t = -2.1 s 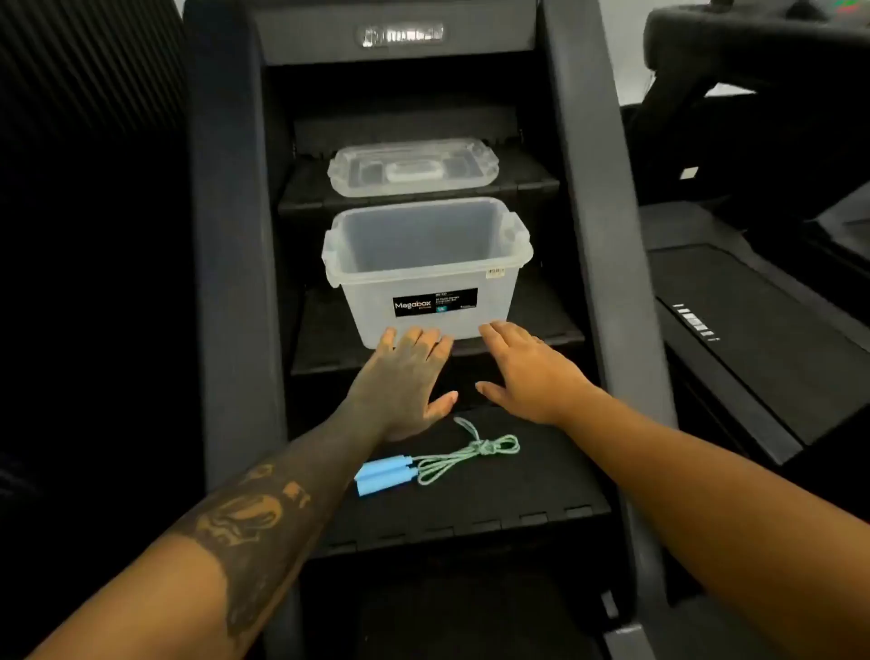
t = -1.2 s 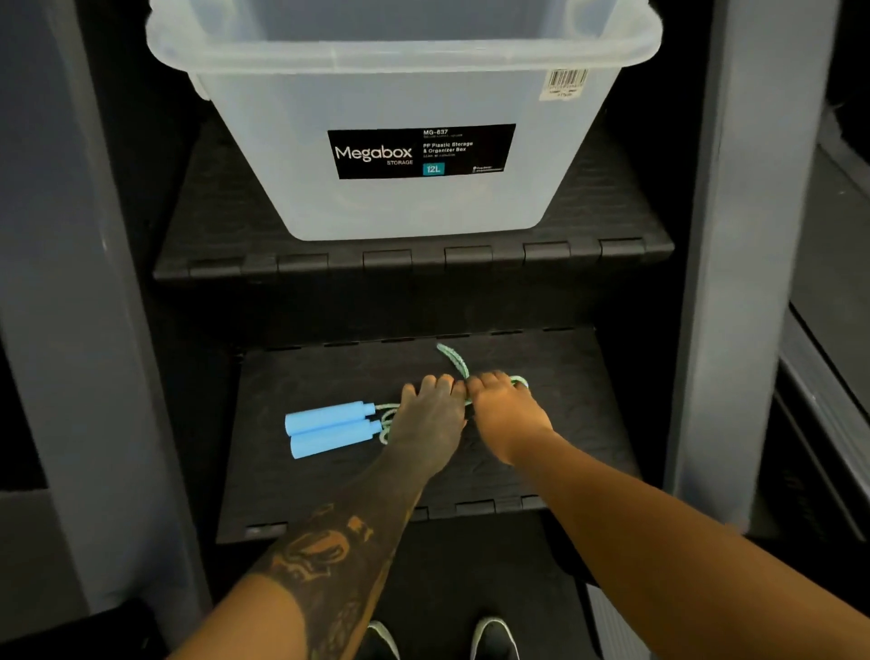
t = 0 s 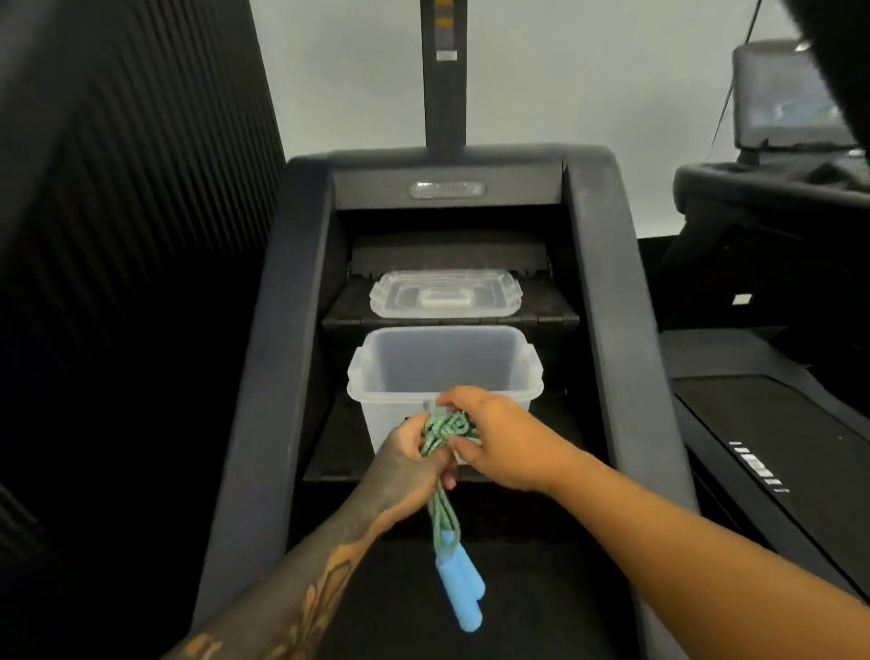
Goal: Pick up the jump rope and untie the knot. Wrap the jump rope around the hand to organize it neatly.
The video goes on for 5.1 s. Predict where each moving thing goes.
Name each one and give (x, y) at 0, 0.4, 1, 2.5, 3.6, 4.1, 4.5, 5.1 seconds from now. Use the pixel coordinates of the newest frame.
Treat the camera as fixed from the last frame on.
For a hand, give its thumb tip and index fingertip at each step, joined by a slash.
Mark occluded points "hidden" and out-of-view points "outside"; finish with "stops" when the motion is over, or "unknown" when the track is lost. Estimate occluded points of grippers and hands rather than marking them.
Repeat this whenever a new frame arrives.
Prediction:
green jump rope with blue handles: (443, 497) (412, 385) (296, 338) (253, 222) (205, 175) (258, 194) (234, 191) (225, 122)
left hand: (450, 445)/(457, 437) (435, 292)/(434, 292) (376, 203)/(388, 221) (333, 123)/(361, 126) (270, 98)/(265, 129) (343, 67)/(366, 111) (322, 49)/(330, 91) outside
right hand: (449, 437)/(435, 401) (450, 307)/(457, 272) (383, 197)/(390, 195) (394, 153)/(368, 177) (574, 140)/(557, 144) (311, 95)/(325, 133) (356, 93)/(347, 158) (460, 367)/(476, 384)

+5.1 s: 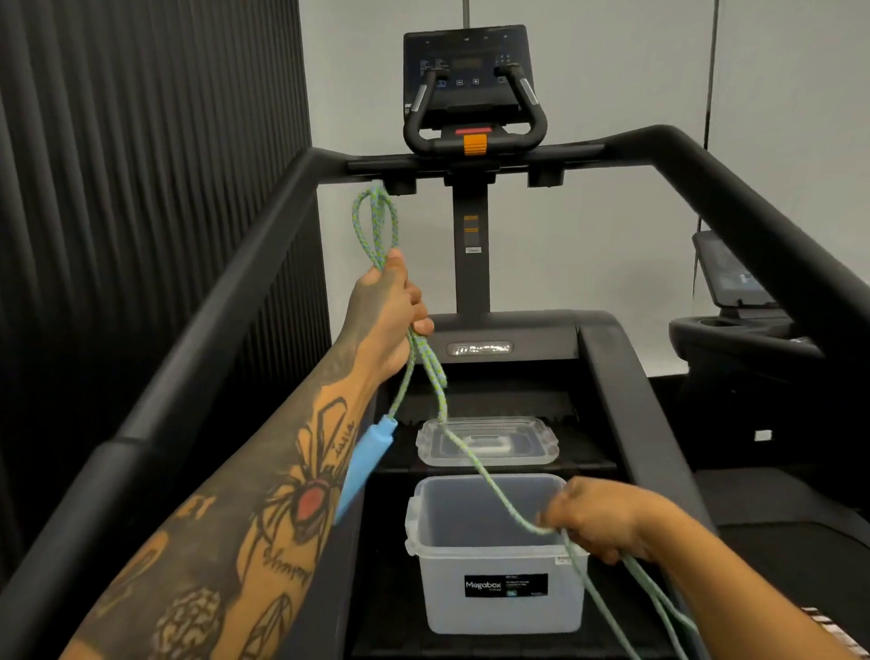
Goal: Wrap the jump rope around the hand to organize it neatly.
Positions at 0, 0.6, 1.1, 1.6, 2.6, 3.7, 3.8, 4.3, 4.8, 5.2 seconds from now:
green jump rope with blue handles: (424, 365) (444, 373) (441, 366) (437, 359) (453, 319) (419, 373) (435, 381) (453, 368) (417, 326) (427, 358)
left hand: (392, 249)/(401, 278) (437, 252)/(448, 278) (465, 265)/(464, 295) (451, 257)/(458, 293) (459, 294)/(451, 284) (453, 257)/(459, 297) (466, 274)/(474, 314) (439, 321)/(461, 333) (454, 327)/(433, 356) (453, 357)/(511, 339)
right hand: (546, 523)/(566, 540) (500, 459)/(507, 479) (441, 217)/(440, 225) (494, 246)/(485, 270) (555, 221)/(573, 236) (467, 300)/(472, 267) (452, 249)/(449, 238) (425, 298)/(451, 311) (443, 242)/(440, 240) (431, 262)/(424, 256)

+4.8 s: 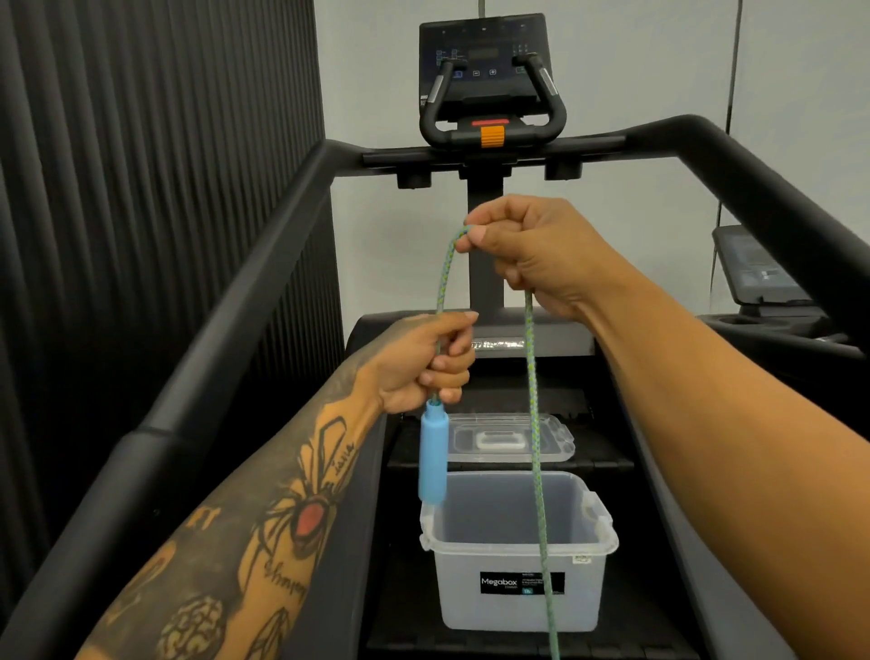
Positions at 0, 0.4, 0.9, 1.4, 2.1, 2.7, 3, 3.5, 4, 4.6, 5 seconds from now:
green jump rope with blue handles: (443, 320) (453, 352) (471, 355) (480, 358) (445, 373) (457, 360) (450, 356) (451, 322) (431, 347) (455, 331) (458, 325)
left hand: (480, 321)/(460, 351) (480, 352)/(540, 334) (508, 353)/(566, 331) (520, 362)/(590, 332) (492, 313)/(539, 331) (511, 329)/(549, 357) (496, 311)/(537, 336) (478, 262)/(540, 275) (473, 288)/(516, 319) (491, 277)/(542, 309) (487, 255)/(550, 291)
right hand: (471, 233)/(468, 231) (458, 254)/(451, 248) (476, 246)/(467, 242) (490, 267)/(481, 268) (466, 379)/(482, 397) (461, 278)/(468, 278) (478, 274)/(479, 272) (475, 339)/(467, 350) (467, 327)/(489, 350) (464, 244)/(475, 274) (497, 336)/(471, 337)

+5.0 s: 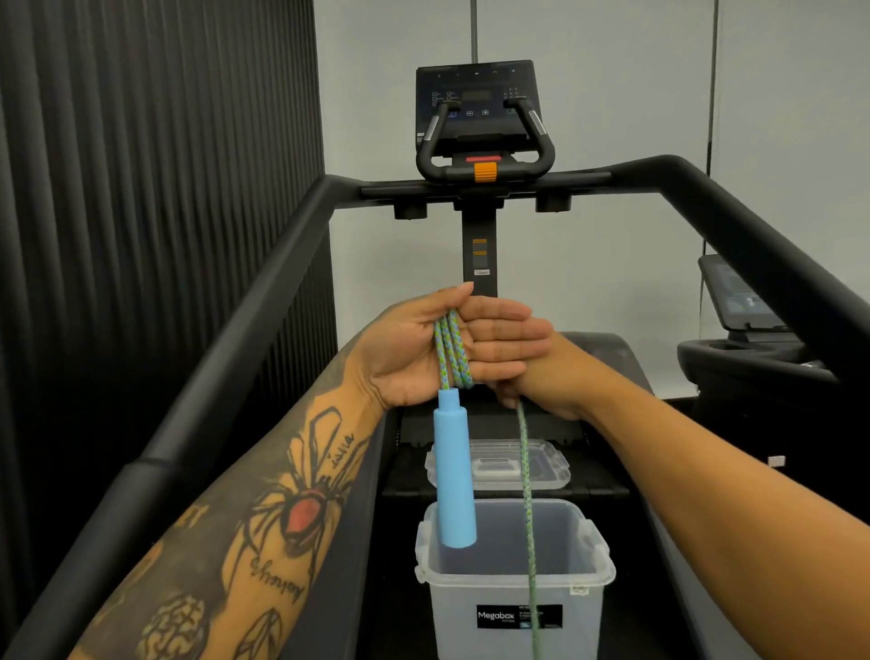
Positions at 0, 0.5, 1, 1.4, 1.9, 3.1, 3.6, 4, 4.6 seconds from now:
green jump rope with blue handles: (453, 357) (436, 374) (452, 368) (453, 356) (431, 358) (445, 347) (455, 361) (458, 359) (464, 361)
left hand: (480, 292)/(538, 325) (467, 318)/(512, 353) (494, 327)/(537, 348) (483, 305)/(536, 330) (456, 311)/(499, 336) (468, 300)/(505, 314) (471, 298)/(522, 347) (489, 325)/(518, 346) (493, 327)/(528, 338)
right hand: (490, 367)/(465, 368) (475, 363)/(496, 389) (457, 292)/(466, 313) (477, 331)/(465, 336) (469, 417)/(504, 446) (467, 426)/(484, 456) (473, 303)/(486, 315) (470, 298)/(484, 315) (486, 299)/(487, 321)

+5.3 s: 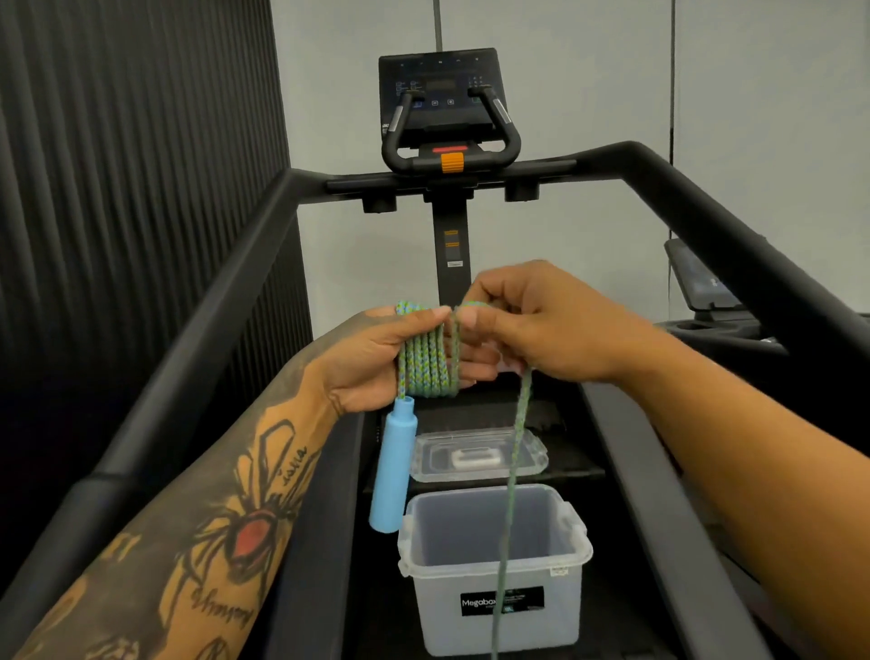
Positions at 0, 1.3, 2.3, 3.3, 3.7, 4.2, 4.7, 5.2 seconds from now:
green jump rope with blue handles: (427, 362) (407, 348) (417, 335) (423, 364) (428, 359) (434, 339) (435, 346) (439, 359)
left hand: (450, 318)/(488, 340) (436, 319)/(457, 324) (444, 300)/(454, 287) (443, 313)/(474, 327) (456, 331)/(470, 329) (460, 306)/(472, 298) (442, 289)/(474, 318) (464, 322)/(483, 338)
right hand: (458, 310)/(476, 335) (460, 381)/(485, 410) (449, 330)/(436, 353) (420, 328)/(444, 350) (447, 285)/(458, 300) (446, 351)/(449, 375) (435, 344)/(461, 370) (441, 290)/(448, 307)

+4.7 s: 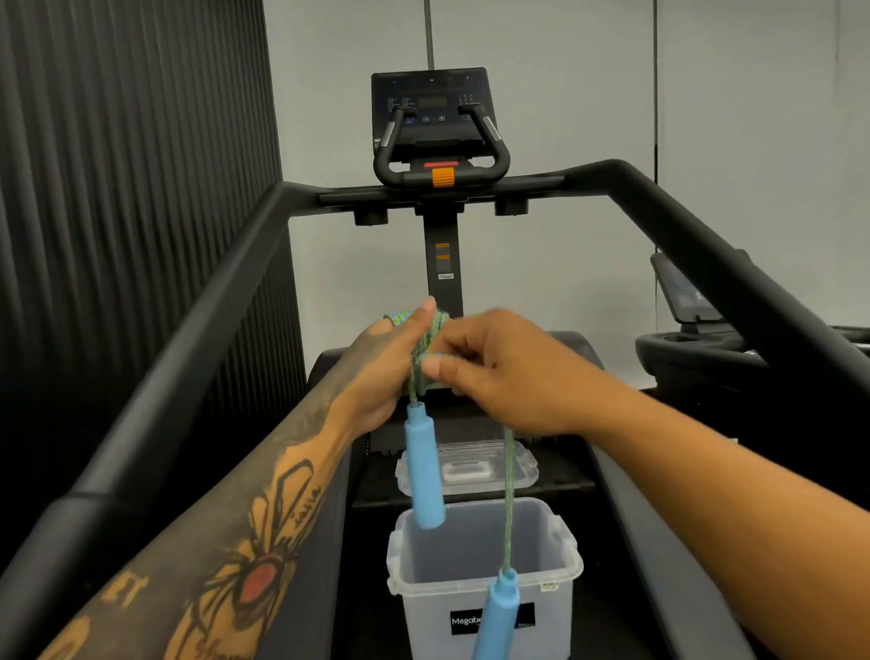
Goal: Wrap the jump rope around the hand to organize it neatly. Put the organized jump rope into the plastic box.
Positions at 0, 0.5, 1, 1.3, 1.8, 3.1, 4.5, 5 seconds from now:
green jump rope with blue handles: (424, 361) (429, 373) (434, 361) (431, 362) (443, 382) (453, 401) (484, 419) (455, 452)
left hand: (432, 304)/(464, 333) (454, 337)/(472, 353) (450, 314)/(470, 322) (438, 310)/(461, 324) (474, 422)/(482, 402) (459, 371)/(467, 375) (471, 398)/(468, 392) (446, 436)/(447, 434)
right hand: (424, 359)/(450, 385) (431, 305)/(438, 322) (443, 367)/(445, 391) (436, 436)/(476, 455) (440, 361)/(457, 347) (447, 383)/(434, 373) (487, 393)/(492, 404) (457, 436)/(456, 441)

